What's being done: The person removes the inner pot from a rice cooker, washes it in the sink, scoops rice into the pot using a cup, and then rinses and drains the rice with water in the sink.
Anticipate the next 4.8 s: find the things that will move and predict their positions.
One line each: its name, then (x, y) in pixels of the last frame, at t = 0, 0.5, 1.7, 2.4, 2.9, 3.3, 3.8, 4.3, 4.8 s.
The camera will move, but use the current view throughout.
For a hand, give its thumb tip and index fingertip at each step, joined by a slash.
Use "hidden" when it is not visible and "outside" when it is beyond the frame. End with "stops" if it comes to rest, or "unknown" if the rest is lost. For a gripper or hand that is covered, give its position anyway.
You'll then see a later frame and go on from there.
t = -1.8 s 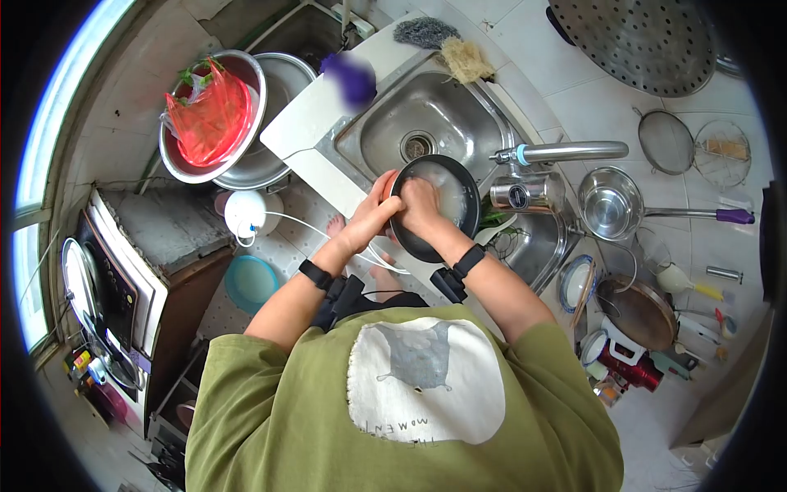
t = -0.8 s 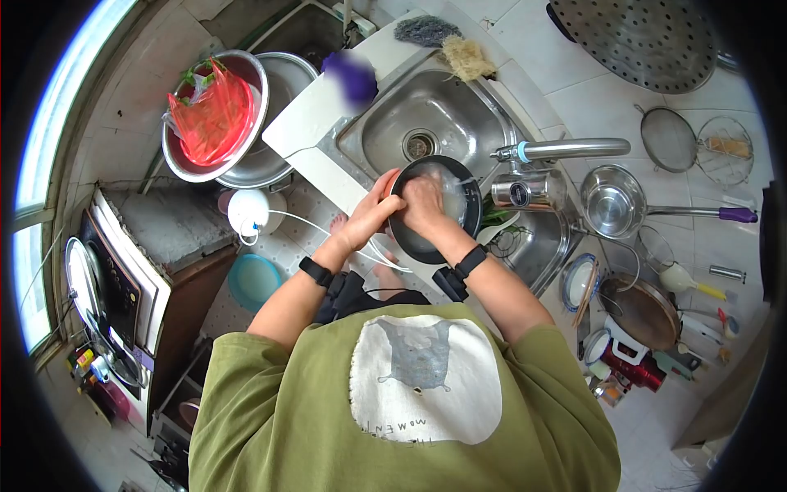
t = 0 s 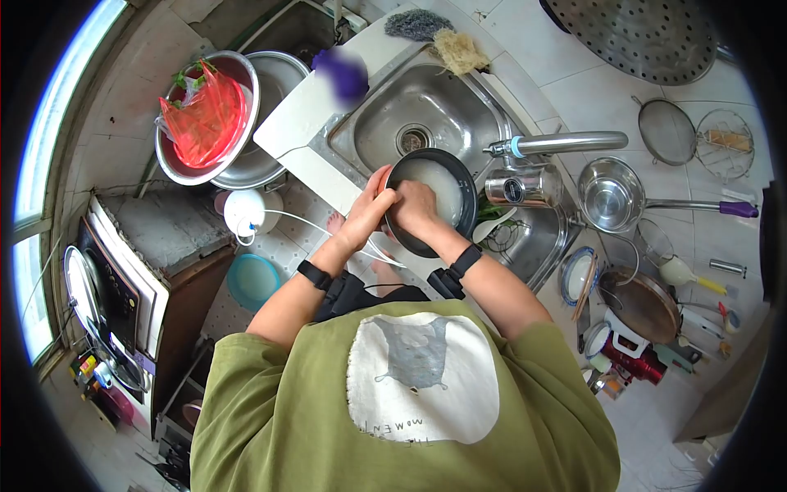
left hand: (394, 193)/(392, 169) (397, 195)/(390, 170) (394, 202)/(391, 173) (402, 192)/(394, 175) (401, 190)/(405, 201) (403, 194)/(397, 202) (411, 188)/(412, 207) (416, 184)/(415, 210) (427, 180)/(418, 207)
right hand: (387, 200)/(390, 206) (407, 222)/(414, 200) (405, 198)/(409, 186) (439, 194)/(458, 193) (469, 190)/(469, 191) (463, 204)/(461, 209) (465, 207)/(463, 212) (465, 204)/(464, 212) (468, 203)/(471, 218)

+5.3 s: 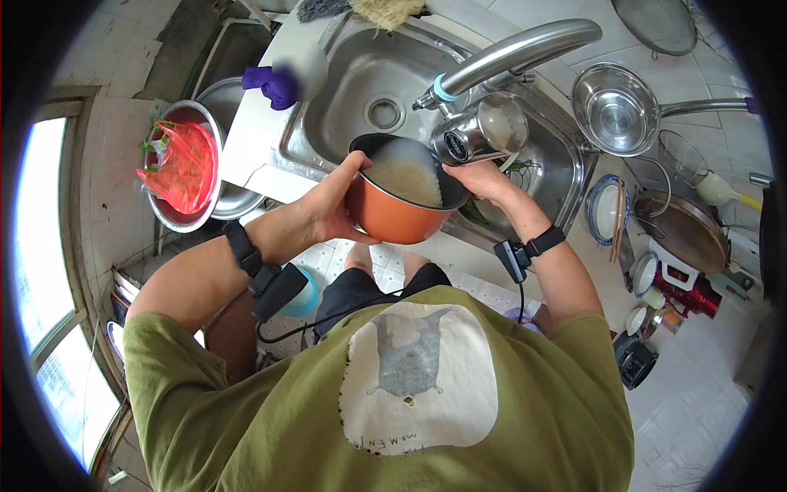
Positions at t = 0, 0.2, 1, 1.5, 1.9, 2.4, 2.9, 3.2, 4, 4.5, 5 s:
orange rice cooker inner pot: (405, 188) (404, 182) (390, 132) stops
chrome faucet lever: hidden hidden (531, 55) (523, 50) (523, 50) (523, 50) (523, 50) (523, 50) (529, 51) (512, 45) (512, 45)
left hand: (374, 162)/(381, 192) (373, 159)/(378, 185) (354, 150)/(351, 121) (355, 152)/(348, 124) (359, 150)/(352, 124) (358, 153)/(350, 125) (360, 156)/(350, 123) (355, 151)/(346, 125) (358, 156)/(351, 123) stops
right hand: (446, 163)/(452, 174) (463, 161)/(467, 172) (521, 88)/(522, 77) (380, 136)/(387, 116) (355, 149)/(354, 145) (387, 133)/(389, 119) (372, 122)/(378, 118) (389, 89)/(378, 89) (539, 64)/(536, 61) (373, 147)/(367, 128) (358, 162)/(356, 148)

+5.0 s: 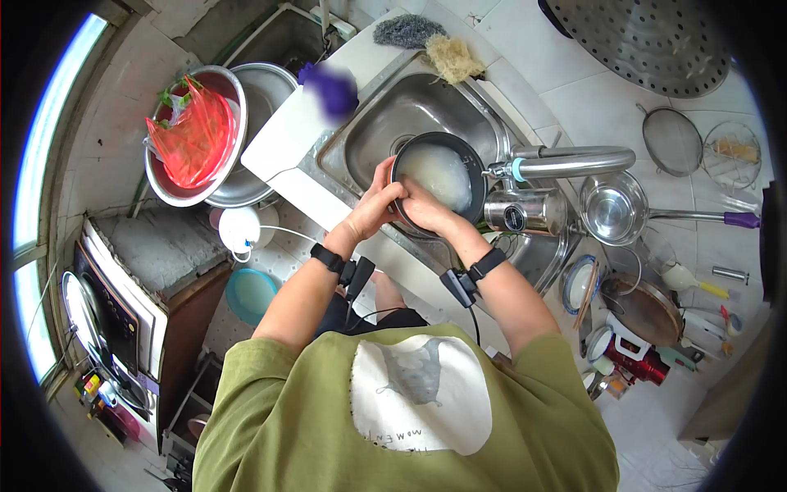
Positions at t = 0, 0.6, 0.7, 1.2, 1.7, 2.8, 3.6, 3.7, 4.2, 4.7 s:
right hand: (392, 196)/(390, 183) (417, 176)/(426, 156) (421, 190)/(431, 167) (407, 182)/(414, 169) (397, 190)/(400, 178) (416, 182)/(423, 161) (418, 200)/(425, 186) (405, 206)/(407, 194) (415, 202)/(421, 186) (424, 166)/(415, 171)

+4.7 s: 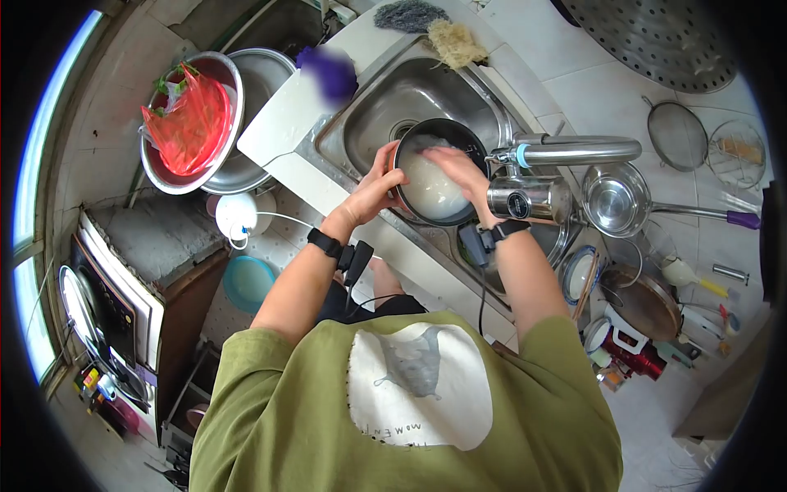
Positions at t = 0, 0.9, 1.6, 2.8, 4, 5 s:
orange rice cooker inner pot: (440, 172) (439, 171) (439, 169) (461, 227) (457, 226) (455, 221)
left hand: (405, 178)/(401, 147) (404, 178)/(400, 146) (404, 175)/(398, 145) (424, 224)/(441, 224) (421, 212)/(439, 223) (422, 202)/(446, 220)
right hand: (425, 151)/(415, 156) (415, 159)/(417, 147) (413, 177)/(416, 161) (504, 200)/(509, 186) (510, 188)/(505, 181) (523, 178)/(503, 176)

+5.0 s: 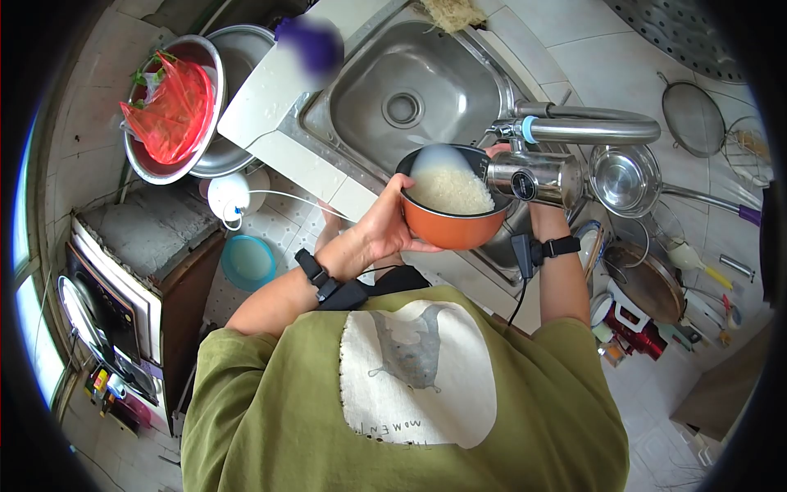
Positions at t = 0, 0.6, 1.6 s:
orange rice cooker inner pot: (454, 197) (452, 195) (466, 249)
left hand: (416, 178)/(444, 196) (415, 176)/(444, 196) (435, 249)/(432, 202)
right hand: (527, 150)/(505, 147) (531, 146)/(504, 143) (467, 243)/(467, 238)

